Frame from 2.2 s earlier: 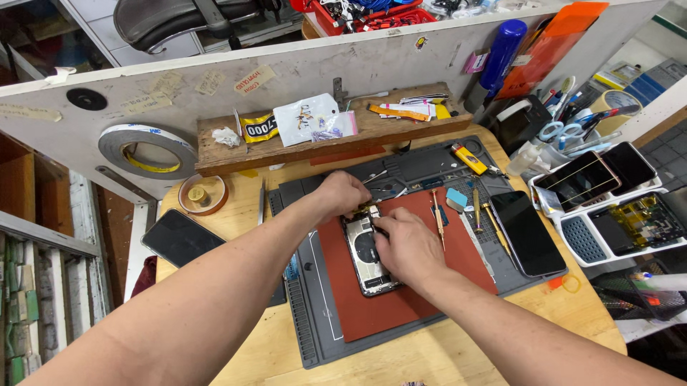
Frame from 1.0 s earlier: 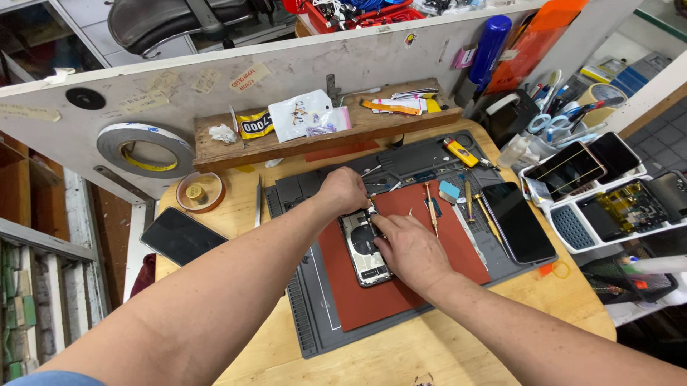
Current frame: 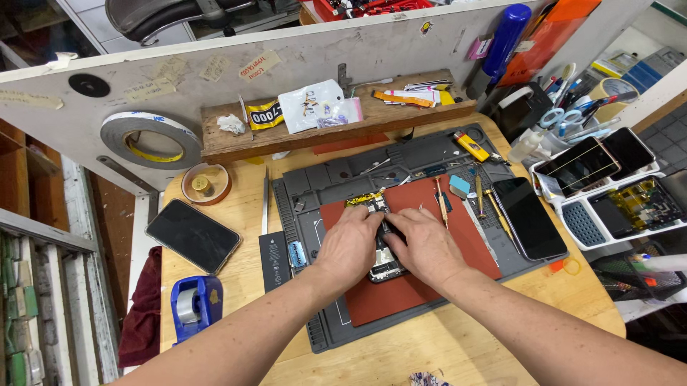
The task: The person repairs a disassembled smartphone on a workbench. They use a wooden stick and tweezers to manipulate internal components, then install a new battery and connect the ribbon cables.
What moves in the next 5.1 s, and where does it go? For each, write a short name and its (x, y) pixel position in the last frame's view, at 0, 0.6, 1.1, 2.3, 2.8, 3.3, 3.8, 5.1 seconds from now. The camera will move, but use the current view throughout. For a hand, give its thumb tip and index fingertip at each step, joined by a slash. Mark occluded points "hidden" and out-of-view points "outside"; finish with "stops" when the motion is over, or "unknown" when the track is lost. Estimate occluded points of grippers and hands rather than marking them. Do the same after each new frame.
black phone battery: (275, 261) (275, 261) (275, 261) (278, 287) (288, 306) (380, 291) (400, 253) (394, 252)
left hand: (366, 238)/(377, 215) (366, 244)/(373, 229) (362, 223)/(369, 212) (275, 263)/(274, 253) (286, 271)/(248, 258) (339, 254)/(330, 250) (371, 243)/(363, 243) (361, 241)/(356, 237)
right hand: (388, 238)/(388, 215) (401, 227)/(390, 214) (393, 236)/(389, 227) (390, 230)/(382, 216) (399, 231)/(391, 198) (404, 235)/(395, 225) (395, 228)/(397, 227) (390, 235)/(394, 227)

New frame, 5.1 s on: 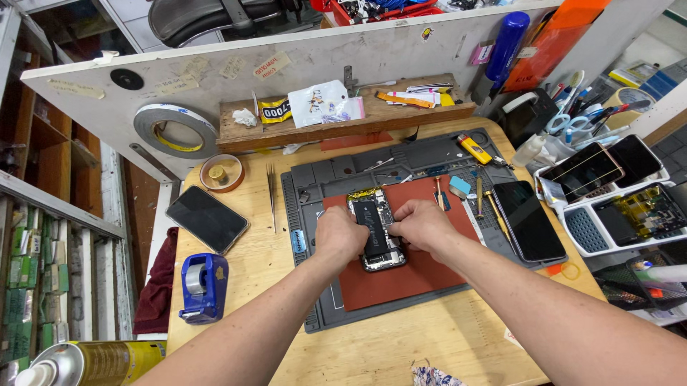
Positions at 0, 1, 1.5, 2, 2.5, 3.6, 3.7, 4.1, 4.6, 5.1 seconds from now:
left hand: (360, 233)/(356, 229) (374, 232)/(358, 230) (375, 228)/(375, 224) (373, 222)/(373, 213) (374, 227)/(372, 215) (376, 227)/(376, 217) (374, 228)/(374, 217) (380, 227)/(376, 216) (384, 228)/(374, 215) (357, 233)/(348, 227)
right hand: (389, 230)/(394, 224) (391, 232)/(397, 225) (390, 230)/(391, 222) (394, 221)/(382, 211) (390, 222)/(383, 215) (396, 226)/(388, 218) (394, 225)/(388, 216) (396, 223)/(388, 213) (395, 226)/(385, 215) (394, 232)/(390, 223)

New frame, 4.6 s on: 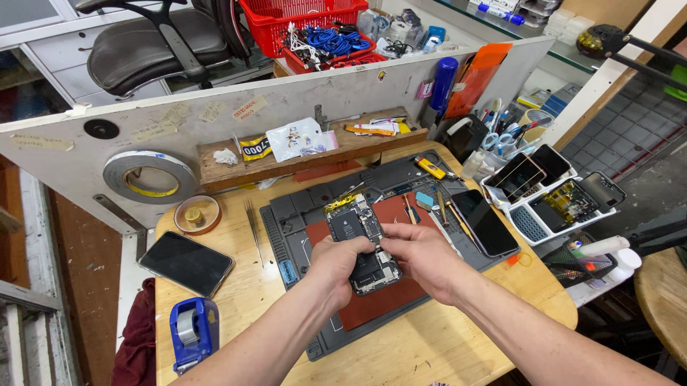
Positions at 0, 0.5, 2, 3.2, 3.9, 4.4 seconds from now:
black phone battery: (354, 241) (354, 250) (365, 259) stops
small metal shield plate: hidden hidden (353, 228) (361, 230) (356, 223) (368, 216)
left hand: (372, 244)/(360, 234) (344, 254)/(333, 251) (343, 231)/(342, 227) (359, 231)/(357, 229) (354, 232)/(355, 229) (362, 227)/(362, 223)
right hand: (382, 240)/(370, 233) (377, 248)/(370, 241) (368, 222)/(361, 226) (367, 233)/(363, 228) (357, 231)/(364, 223) (376, 217)/(371, 221)

